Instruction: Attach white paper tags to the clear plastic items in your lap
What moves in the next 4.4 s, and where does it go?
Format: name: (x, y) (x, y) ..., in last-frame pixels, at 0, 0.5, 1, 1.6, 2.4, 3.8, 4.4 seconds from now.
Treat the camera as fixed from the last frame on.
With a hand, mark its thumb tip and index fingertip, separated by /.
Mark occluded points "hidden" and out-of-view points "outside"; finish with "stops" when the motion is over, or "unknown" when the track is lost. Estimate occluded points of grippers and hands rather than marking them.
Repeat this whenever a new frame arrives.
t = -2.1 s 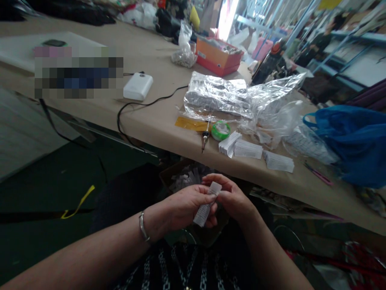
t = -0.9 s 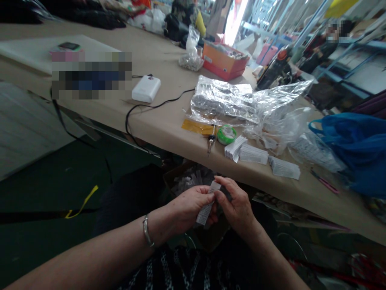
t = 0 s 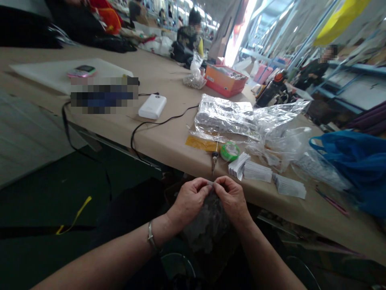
white paper tag bunch: hidden hidden hidden hidden (230, 199) (226, 210) (225, 212)
left hand: (213, 187)/(215, 190) (210, 178)/(212, 183) (210, 175)/(213, 180) (207, 185)/(211, 184) (236, 193)/(237, 194) (235, 200)/(239, 201) (233, 201)/(235, 201)
right hand: (215, 185)/(216, 188) (215, 179)/(215, 182) (216, 177)/(215, 180) (238, 185)/(236, 180) (245, 205)/(240, 194) (235, 218)/(229, 213) (289, 204)/(284, 197)

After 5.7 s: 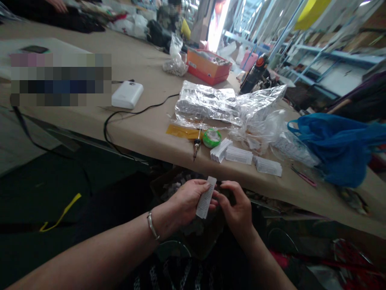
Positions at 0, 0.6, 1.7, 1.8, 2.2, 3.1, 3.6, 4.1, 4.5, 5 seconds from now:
white paper tag bunch: (206, 198) (204, 211) (197, 207) (197, 206) (194, 199) (192, 171) (191, 168) (192, 165) (190, 170) hidden
left hand: (214, 186)/(218, 188) (216, 199)/(216, 206) (212, 195)/(210, 203) (210, 194)/(208, 202) (203, 189)/(203, 198) (191, 169)/(194, 172) (191, 163)/(194, 168) (190, 161)/(193, 166) (189, 166)/(193, 171) (181, 176)/(188, 179)
right hand: (216, 196)/(218, 188) (213, 196)/(211, 190) (208, 195)/(204, 184) (207, 195)/(204, 182) (202, 184)/(204, 188) (195, 169)/(196, 172) (196, 165)/(197, 169) (196, 163)/(196, 166) (196, 168)/(196, 169) (212, 143)/(213, 140)

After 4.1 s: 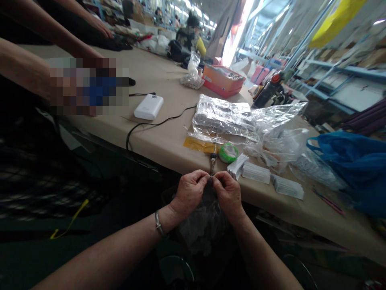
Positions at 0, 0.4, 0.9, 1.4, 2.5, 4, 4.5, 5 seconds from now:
white paper tag bunch: hidden hidden hidden hidden (226, 210) (227, 216) (231, 218) (226, 217)
left hand: (209, 177)/(211, 182) (208, 182)/(211, 187) (198, 191)/(204, 195) (200, 205)/(205, 211) (235, 198)/(236, 201) (236, 204)/(236, 203) (239, 205)/(242, 207) (233, 207)/(238, 206)
right hand: (214, 179)/(214, 182) (215, 185)/(215, 185) (232, 160)/(232, 156) (237, 190)/(237, 178) (251, 190)/(253, 177) (278, 202)/(285, 191) (277, 216)/(273, 212) (233, 226)/(225, 226)

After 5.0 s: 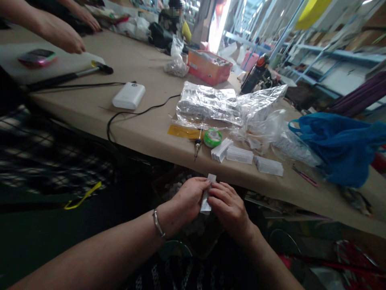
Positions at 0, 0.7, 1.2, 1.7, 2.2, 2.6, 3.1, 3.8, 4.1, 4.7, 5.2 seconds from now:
white paper tag bunch: (207, 195) (208, 200) (205, 207) (202, 214) (195, 204) (198, 204) (195, 194) (195, 197) (196, 197) (194, 181) (193, 169)
left hand: (215, 186)/(219, 184) (216, 186)/(220, 191) (221, 196)/(220, 202) (215, 202)/(215, 207) (210, 192)/(209, 199) (211, 193)/(210, 199) (203, 184)/(208, 184) (202, 185)/(204, 188) (204, 186)/(208, 187) (202, 178)/(202, 188) (192, 166)/(196, 170)
right hand: (214, 202)/(207, 203) (218, 187)/(220, 186) (215, 197)/(209, 186) (210, 200)/(203, 189) (211, 190)/(210, 174) (210, 191)/(205, 179) (201, 202)/(209, 171) (195, 214)/(206, 184) (206, 199)/(211, 181) (199, 175)/(201, 178) (196, 166)/(197, 169)

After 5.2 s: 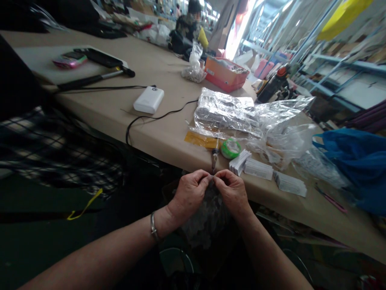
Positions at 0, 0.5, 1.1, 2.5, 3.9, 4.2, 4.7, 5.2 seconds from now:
left hand: (211, 178)/(214, 182) (210, 175)/(214, 181) (210, 175)/(214, 181) (234, 196)/(236, 195) (232, 198)/(234, 197) (233, 199)/(234, 199) (238, 203)/(241, 203) (231, 201)/(234, 201)
right hand: (215, 179)/(215, 181) (216, 177)/(215, 179) (216, 177)/(214, 178) (249, 185)/(252, 173) (266, 201)/(273, 186) (283, 202)/(285, 191) (258, 215)/(252, 213) (229, 219)/(221, 217)

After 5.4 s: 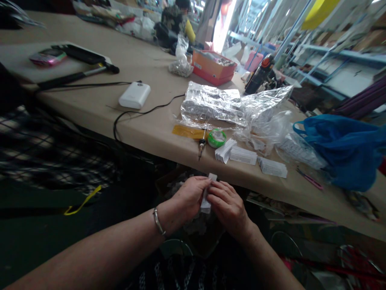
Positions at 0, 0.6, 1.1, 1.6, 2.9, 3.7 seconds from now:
white paper tag bunch: (208, 194) (211, 204) (213, 212) (208, 205) (197, 170) (197, 166)
left hand: (215, 183)/(217, 184) (225, 193)/(225, 199) (227, 204)/(227, 208) (222, 197)/(222, 201) (197, 166)/(200, 170) (196, 161)/(199, 167)
right hand: (213, 201)/(205, 199) (219, 188)/(222, 191) (223, 206)/(216, 198) (217, 195)/(214, 181) (201, 166)/(202, 170) (201, 163)/(201, 166)

